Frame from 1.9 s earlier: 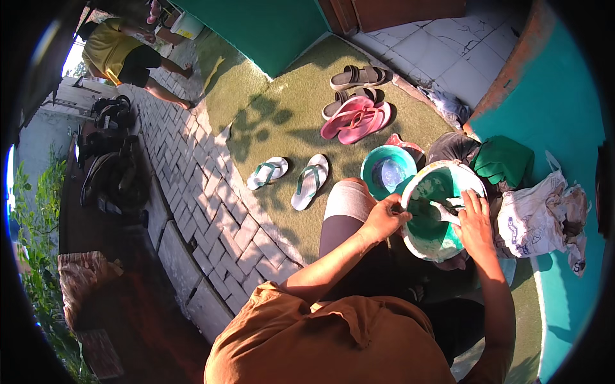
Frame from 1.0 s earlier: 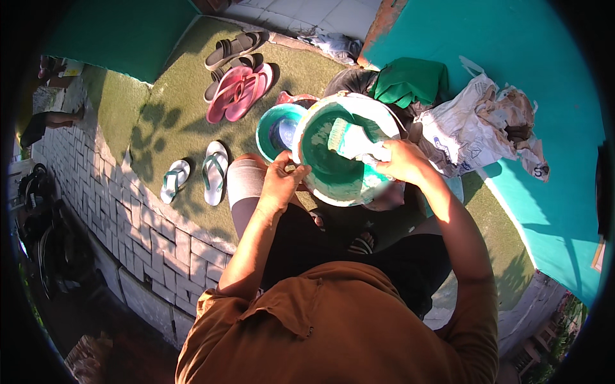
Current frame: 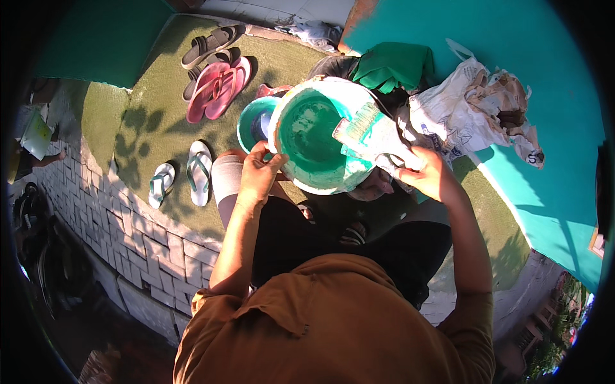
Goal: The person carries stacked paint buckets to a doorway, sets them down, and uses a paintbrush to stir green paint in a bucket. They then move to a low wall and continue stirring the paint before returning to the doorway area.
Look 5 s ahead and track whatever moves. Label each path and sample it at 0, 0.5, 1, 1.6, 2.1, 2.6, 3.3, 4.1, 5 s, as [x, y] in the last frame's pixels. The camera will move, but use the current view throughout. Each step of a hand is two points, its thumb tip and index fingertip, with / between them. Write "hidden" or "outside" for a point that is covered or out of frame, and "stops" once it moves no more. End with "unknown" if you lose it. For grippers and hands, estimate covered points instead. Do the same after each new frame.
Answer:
white bucket with green paint: [325, 136] [299, 121] [292, 115] [292, 117] [292, 118] [294, 118] [301, 144] outside outside
bunch of paint-stained brushes: [377, 140] [400, 172] [373, 169] [379, 175] [374, 177] [362, 172] hidden hidden hidden
metal paint scraper: hidden hidden hidden hidden hidden hidden [431, 179] outside outside
left hand: [284, 154]/[282, 149] [252, 145]/[249, 140] [244, 141]/[242, 137] [251, 147]/[247, 143] [250, 147]/[246, 144] [257, 151]/[255, 149] [263, 191]/[254, 191] outside outside
right hand: [402, 174]/[404, 164] [419, 200]/[423, 191] [383, 188]/[393, 182] [396, 195]/[404, 189] [390, 196]/[397, 190] [379, 193]/[384, 189] [440, 200]/[438, 180] outside outside

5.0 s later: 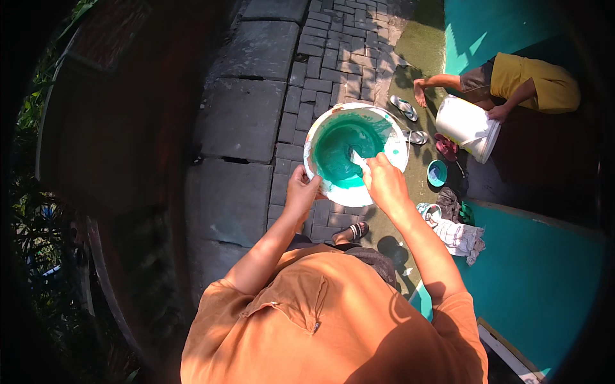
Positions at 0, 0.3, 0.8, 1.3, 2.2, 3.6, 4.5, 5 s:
white bucket with green paint: [355, 154] [296, 127] [222, 108] [143, 162] [92, 290] stops
metal paint scraper: [359, 160] [288, 148] [223, 134] [148, 180] [92, 294] [101, 301] [104, 305] [96, 298]
left hand: [322, 175]/[319, 171] [271, 159]/[270, 156] [215, 147]/[212, 147] [155, 198]/[154, 201] [111, 311]/[111, 311] [101, 306]/[100, 303] stops
right hand: [366, 174]/[369, 166] [305, 152]/[308, 149] [239, 128]/[235, 121] [155, 163]/[153, 159] [92, 290]/[92, 283] [96, 297]/[97, 290] [104, 302]/[103, 299] [95, 297]/[96, 291]

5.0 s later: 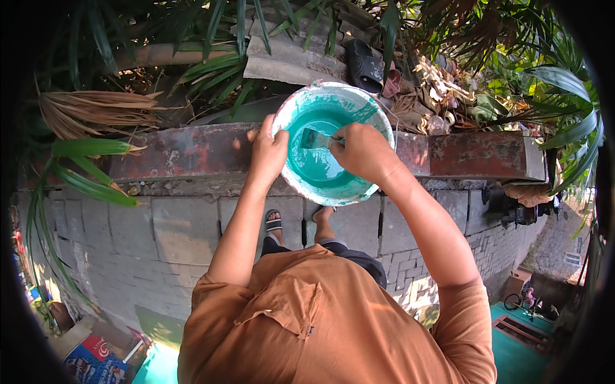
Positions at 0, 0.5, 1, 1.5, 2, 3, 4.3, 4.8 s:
white bucket with green paint: [332, 143] [334, 143] [335, 142] [332, 143] [314, 140] [309, 136] stops
metal paint scraper: [320, 140] [320, 132] [329, 165] [354, 149] [342, 125] [309, 123] [279, 133] [283, 141]
left hand: [282, 131]/[284, 119] [283, 130]/[285, 118] [284, 129]/[285, 116] [284, 130]/[285, 116] [268, 140]/[264, 117] [258, 136]/[255, 116] [249, 139]/[249, 119] [249, 132]/[248, 114]
right hand: [334, 150]/[340, 152] [335, 139]/[341, 142] [352, 172]/[354, 169] [366, 161]/[372, 160] [362, 147]/[356, 131] [332, 154]/[325, 133] [305, 161]/[294, 142] [313, 169]/[301, 151]

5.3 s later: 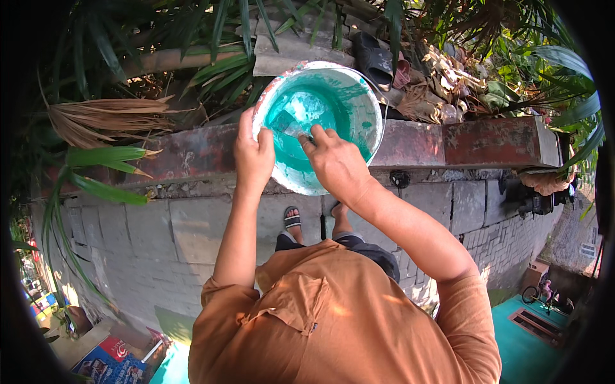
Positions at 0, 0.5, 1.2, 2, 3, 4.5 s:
white bucket with green paint: [317, 128] [320, 128] [324, 131] [324, 130] [324, 127] [301, 113]
metal paint scraper: [293, 129] [296, 117] [332, 138] [336, 140] [323, 109] hidden
left hand: [263, 127]/[260, 108] [268, 125]/[264, 105] [275, 130]/[272, 110] [275, 129]/[272, 109] [272, 126]/[270, 105] [251, 113]/[246, 96]
right hand: [322, 155]/[308, 135] [321, 148]/[315, 132] [350, 161]/[352, 153] [358, 146]/[362, 142] [340, 124]/[346, 124] [324, 154]/[326, 152]

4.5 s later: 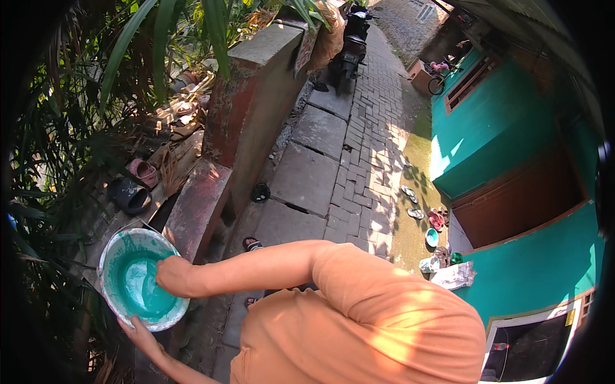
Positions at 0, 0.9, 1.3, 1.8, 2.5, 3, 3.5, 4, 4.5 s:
white bucket with green paint: [143, 279] [266, 286] [335, 284] [397, 270] [419, 236] [412, 231] [416, 242] [427, 238] [429, 236]
metal paint scraper: hidden [228, 280] [318, 282] [408, 256] [414, 221] [414, 220] [418, 230] [428, 224] [431, 222]
left hand: [130, 315]/[119, 310] [228, 281]/[219, 280] [314, 279]/[305, 283] [390, 258]/[384, 254] [417, 223]/[410, 224] [416, 219]/[412, 221] [419, 229]/[416, 231] [430, 226]/[427, 226] [433, 223]/[429, 224]
right hand: [172, 283]/[172, 280] [244, 274]/[243, 262] [333, 286]/[337, 275] [425, 276]/[433, 261] [425, 322]/[426, 322] [425, 268]/[426, 271] [422, 263]/[423, 265] [432, 268]/[433, 268] [431, 277]/[429, 278]

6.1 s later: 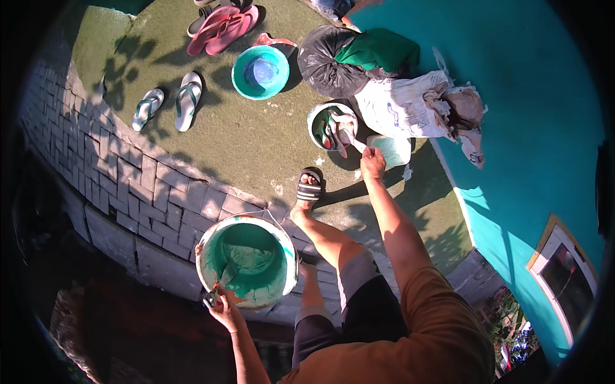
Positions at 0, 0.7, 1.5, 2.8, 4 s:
white bucket with green paint: [247, 262] [249, 261] [251, 259] [250, 252] [325, 301]
metal paint scraper: [219, 287] [217, 288] [217, 283] [214, 278] [281, 316]
pale-handled paintbrush: [352, 137] [345, 121] [353, 129] [345, 122] [405, 329]
left hand: [219, 287]/[221, 286] [220, 286]/[221, 287] [221, 282]/[219, 278] [216, 277]/[216, 275] [294, 319]/[271, 313]
right hand: [367, 149]/[368, 152] [348, 131]/[356, 121] [379, 146]/[376, 148] [355, 139]/[355, 135] [396, 338]/[396, 334]

